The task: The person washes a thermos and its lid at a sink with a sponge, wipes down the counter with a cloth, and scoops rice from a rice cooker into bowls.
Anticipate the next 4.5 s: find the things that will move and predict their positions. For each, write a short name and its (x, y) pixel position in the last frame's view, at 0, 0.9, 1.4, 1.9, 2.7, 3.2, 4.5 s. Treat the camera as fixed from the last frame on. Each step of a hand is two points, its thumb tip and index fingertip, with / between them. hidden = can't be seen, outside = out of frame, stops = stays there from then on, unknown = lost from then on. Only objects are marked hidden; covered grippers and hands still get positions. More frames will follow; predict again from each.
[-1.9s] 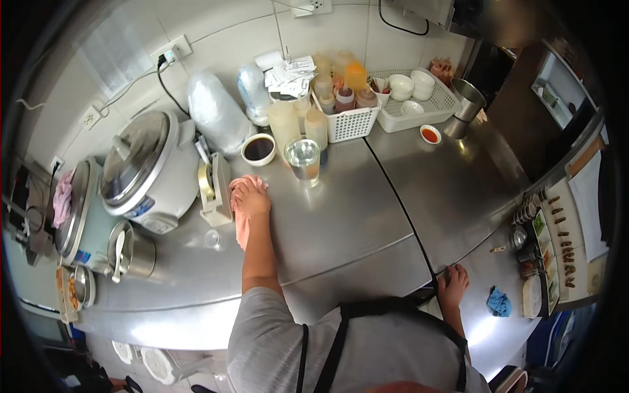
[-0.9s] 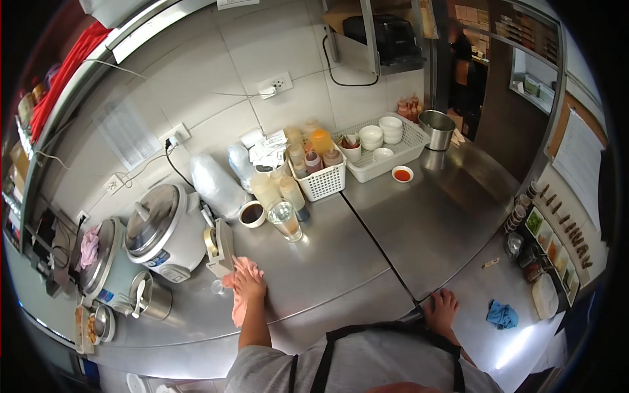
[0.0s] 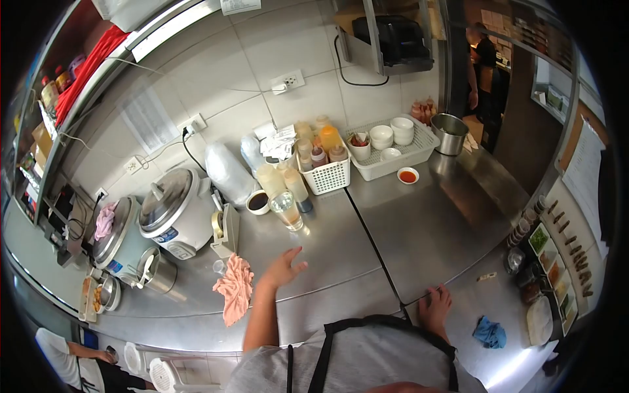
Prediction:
left hand: (303, 264)/(295, 247) (261, 277)/(238, 270) (228, 354)/(204, 353) outside unknown
right hand: (423, 302)/(431, 290) (424, 299)/(432, 290) (387, 276)/(390, 261) (307, 343)/(299, 332) outside/(263, 390) outside unknown

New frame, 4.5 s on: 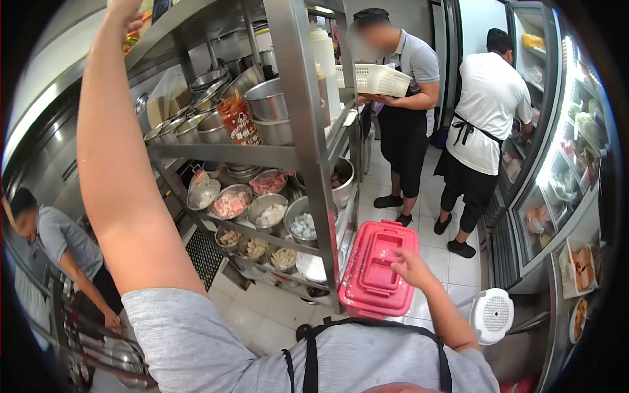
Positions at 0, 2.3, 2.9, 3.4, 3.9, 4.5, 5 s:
white paper bowl: hidden hidden hidden (531, 204) outside hidden hidden

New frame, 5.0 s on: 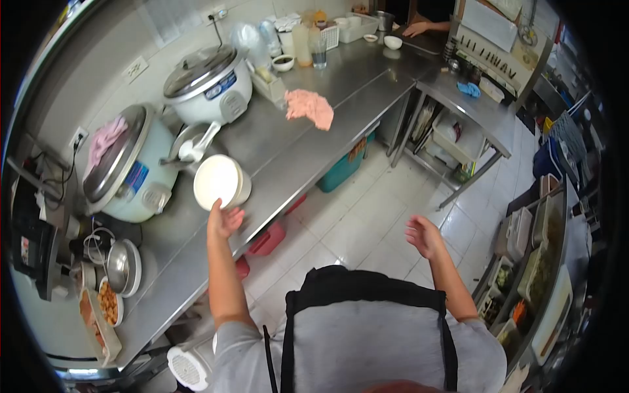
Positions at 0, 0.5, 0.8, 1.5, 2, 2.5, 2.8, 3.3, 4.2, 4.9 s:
white paper bowl: (219, 182) (235, 151) stops
white paper bowl: (239, 187) (248, 169) (245, 169) (245, 169) (245, 169) (245, 169) (245, 169) (245, 169) hidden hidden
white ceramic rice bowl: (393, 42) (393, 42) (393, 42) (381, 42) (283, 100) (227, 288) (173, 340) (174, 339) (167, 275) (156, 190)
steel rice cooker lid: (199, 70) (199, 70) (199, 70) (199, 70) (199, 70) (194, 73) (159, 77) (108, 139) stops
white plastic rice paddle: (198, 145) (198, 145) (198, 145) (198, 145) (198, 145) (198, 145) (198, 145) (198, 145) (186, 152) (201, 132)
left hand: (218, 197)/(231, 204) (213, 164)/(218, 180) (215, 172)/(212, 206) (293, 161)/(274, 184) (253, 126)/(266, 105) (227, 310)/(214, 288) (174, 360)/(165, 339) (175, 353)/(169, 336) (163, 293)/(161, 273) (141, 214)/(142, 198)
right hand: (418, 217)/(412, 219) (394, 83)/(391, 85) (399, 50)/(401, 52) (386, 44)/(385, 45) (308, 87)/(299, 87) (194, 62)/(196, 53) (162, 58)/(160, 51) (104, 120)/(102, 118) (194, 154)/(196, 149) (212, 122)/(210, 124)

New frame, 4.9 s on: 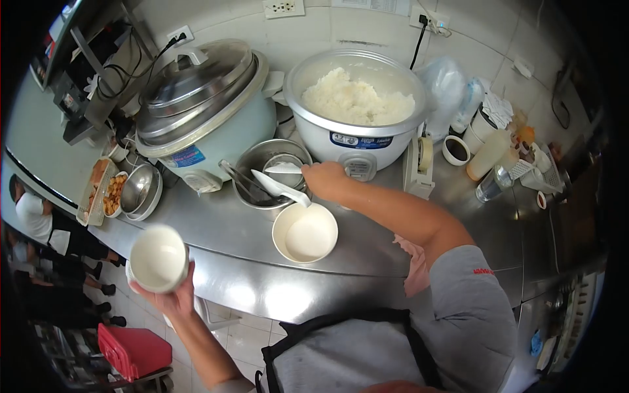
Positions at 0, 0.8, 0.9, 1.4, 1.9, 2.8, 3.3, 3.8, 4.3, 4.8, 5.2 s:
white ceramic rice bowl: (159, 259) (301, 67) (300, 67) (304, 67) (310, 69) (318, 75) (314, 73) stops
white plastic rice paddle: (293, 171) (342, 69) (338, 72) (349, 98) (356, 118) (367, 66) (357, 85) (355, 100) (363, 119) (362, 65) (349, 57)
left hand: (129, 282)/(147, 244) (284, 61)/(285, 61) (285, 62)/(282, 62) (296, 61)/(285, 62) (301, 61)/(293, 64) (305, 60)/(308, 68) (292, 60)/(304, 66) (292, 59)/(304, 66) (296, 59)/(303, 68) (291, 59)/(306, 63) (282, 61)/(311, 60)
right hand: (313, 177)/(311, 173) (345, 73)/(343, 74) (343, 77)/(342, 78) (347, 97)/(348, 98) (356, 117)/(360, 115) (375, 68)/(380, 72) (349, 89)/(350, 90) (347, 112)/(346, 109) (354, 125)/(356, 121) (366, 61)/(367, 56) (359, 56)/(353, 48)

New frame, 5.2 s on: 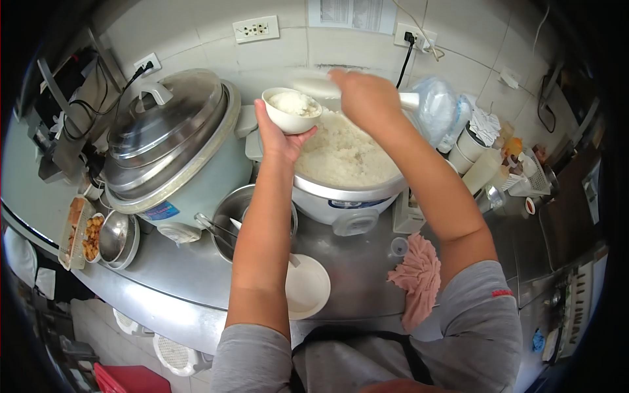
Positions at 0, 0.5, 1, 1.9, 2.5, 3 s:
white plastic rice paddle: (334, 90) (410, 118) (395, 141) (375, 163) (318, 106) (312, 96)
right hand: (347, 92)/(339, 81) (406, 126)/(404, 122) (404, 149)/(399, 150) (378, 161)/(365, 157) (333, 104)/(316, 80) (342, 101)/(320, 91)

